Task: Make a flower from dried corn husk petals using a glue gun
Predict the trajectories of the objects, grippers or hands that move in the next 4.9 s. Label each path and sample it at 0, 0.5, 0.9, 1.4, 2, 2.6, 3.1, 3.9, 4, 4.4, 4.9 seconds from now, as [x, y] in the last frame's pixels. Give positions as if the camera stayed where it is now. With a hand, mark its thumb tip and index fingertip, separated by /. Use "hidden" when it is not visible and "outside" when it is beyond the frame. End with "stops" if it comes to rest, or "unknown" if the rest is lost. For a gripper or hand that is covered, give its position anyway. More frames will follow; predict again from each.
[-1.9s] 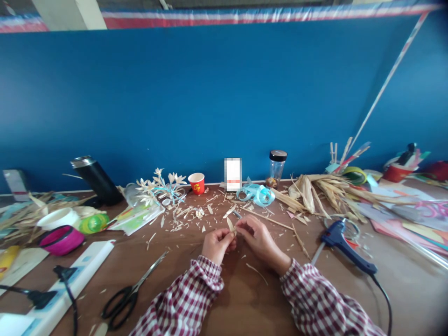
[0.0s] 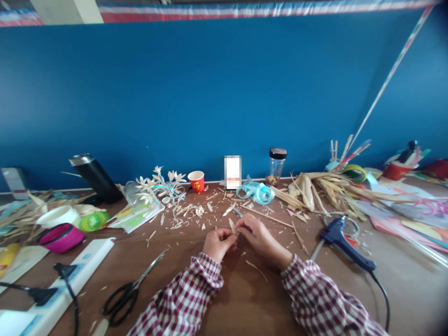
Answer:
blue hot glue gun: [339, 236] [339, 236] [339, 236] [339, 236] [339, 236] [339, 236] [346, 232] [345, 220] [319, 216] [256, 211] [256, 219]
partly made corn husk flower: [232, 228] [233, 227] [229, 225] [228, 221] [227, 223] [228, 223] [229, 222] [229, 220] [226, 218] stops
left hand: [242, 236]/[237, 237] [242, 234]/[237, 238] [234, 228]/[231, 232] [232, 225]/[228, 227] [231, 225]/[228, 227] [232, 227]/[229, 228] [234, 228]/[229, 225] [232, 225]/[229, 226] [229, 222]/[227, 226] [228, 221]/[224, 223] [226, 221]/[225, 224]
right hand: [240, 228]/[239, 232] [241, 227]/[239, 232] [244, 222]/[244, 226] [240, 226]/[240, 233] [241, 229]/[238, 230] [289, 246]/[283, 243] [353, 247]/[354, 238] [346, 234]/[342, 240] [319, 228]/[315, 233] [259, 221]/[259, 232] [257, 231]/[252, 234]

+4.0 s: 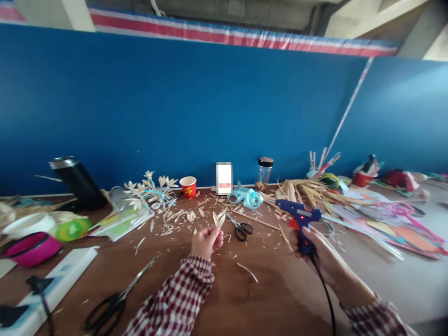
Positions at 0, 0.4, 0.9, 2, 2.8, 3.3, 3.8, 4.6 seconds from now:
blue hot glue gun: [300, 217] [247, 214] [247, 221] hidden [244, 231] [244, 231] [243, 231] [246, 228]
right hand: [301, 227]/[298, 232] [250, 223]/[249, 234] [247, 232]/[243, 236] unknown

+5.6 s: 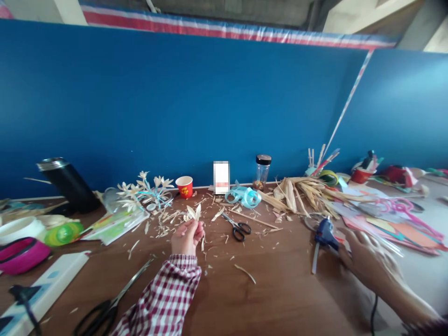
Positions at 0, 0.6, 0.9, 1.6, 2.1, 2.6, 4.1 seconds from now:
partly made corn husk flower: [195, 215] [212, 221] [212, 221] [217, 224] [215, 223] [220, 228] [220, 229]
left hand: [198, 221]/[197, 221] [213, 227]/[212, 228] [215, 226]/[213, 228] [219, 229]/[215, 230] [218, 228]/[214, 231] [224, 233]/[219, 235] [223, 233]/[220, 234]
right hand: [338, 242]/[334, 231] [226, 237]/[225, 239] [227, 233]/[227, 237] [224, 233]/[225, 232] [222, 232]/[220, 234] [229, 227]/[227, 230] [229, 225]/[227, 227]

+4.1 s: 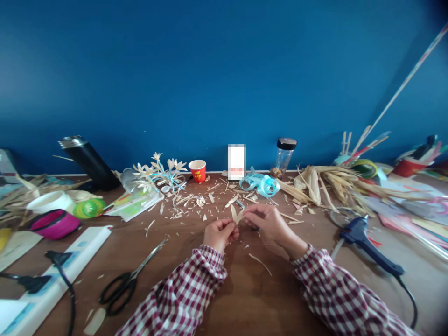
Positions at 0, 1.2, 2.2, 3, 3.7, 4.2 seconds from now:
left hand: [238, 221]/[234, 222] [240, 225]/[241, 225] [242, 227]/[244, 233] [242, 231]/[243, 233] [242, 222]/[238, 224] [242, 221]/[239, 226]
right hand: [246, 214]/[243, 215] [247, 220]/[246, 222] [250, 222]/[247, 224] [249, 222]/[247, 225] [242, 219]/[241, 225] [242, 217]/[242, 224]

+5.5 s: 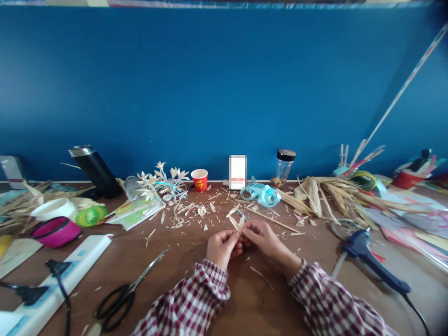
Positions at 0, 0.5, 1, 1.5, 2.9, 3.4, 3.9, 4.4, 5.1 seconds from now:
partly made corn husk flower: [237, 226] [236, 226] [237, 224] [203, 207] [192, 205] [196, 205] [192, 206] [207, 211] [216, 215]
left hand: [242, 231]/[241, 234] [241, 232]/[238, 235] [242, 230]/[239, 230] [210, 212]/[207, 212] [199, 209]/[197, 210] [201, 209]/[199, 210] [197, 209]/[196, 211] [211, 215]/[210, 215] [220, 221]/[219, 221]
right hand: [240, 229]/[241, 235] [239, 233]/[240, 234] [242, 231]/[246, 225] [244, 228]/[244, 224] [211, 238]/[210, 240] [220, 237]/[218, 236] [213, 243]/[207, 243] [230, 232]/[230, 231] [240, 230]/[233, 229]

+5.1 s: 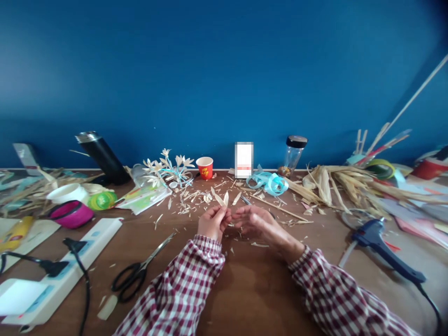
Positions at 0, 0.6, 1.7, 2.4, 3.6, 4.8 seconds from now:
partly made corn husk flower: [223, 202] [229, 205] [234, 208] [235, 208] [234, 209] [239, 211]
left hand: [226, 207]/[225, 208] [235, 211]/[231, 211] [239, 213]/[236, 214] [241, 215]/[238, 216] [237, 215]/[235, 216] [245, 217]/[241, 219]
right hand: [248, 216]/[239, 215] [247, 218]/[245, 221] [244, 216]/[245, 219] [250, 218]/[248, 223] [249, 211]/[243, 210] [248, 217]/[247, 220]

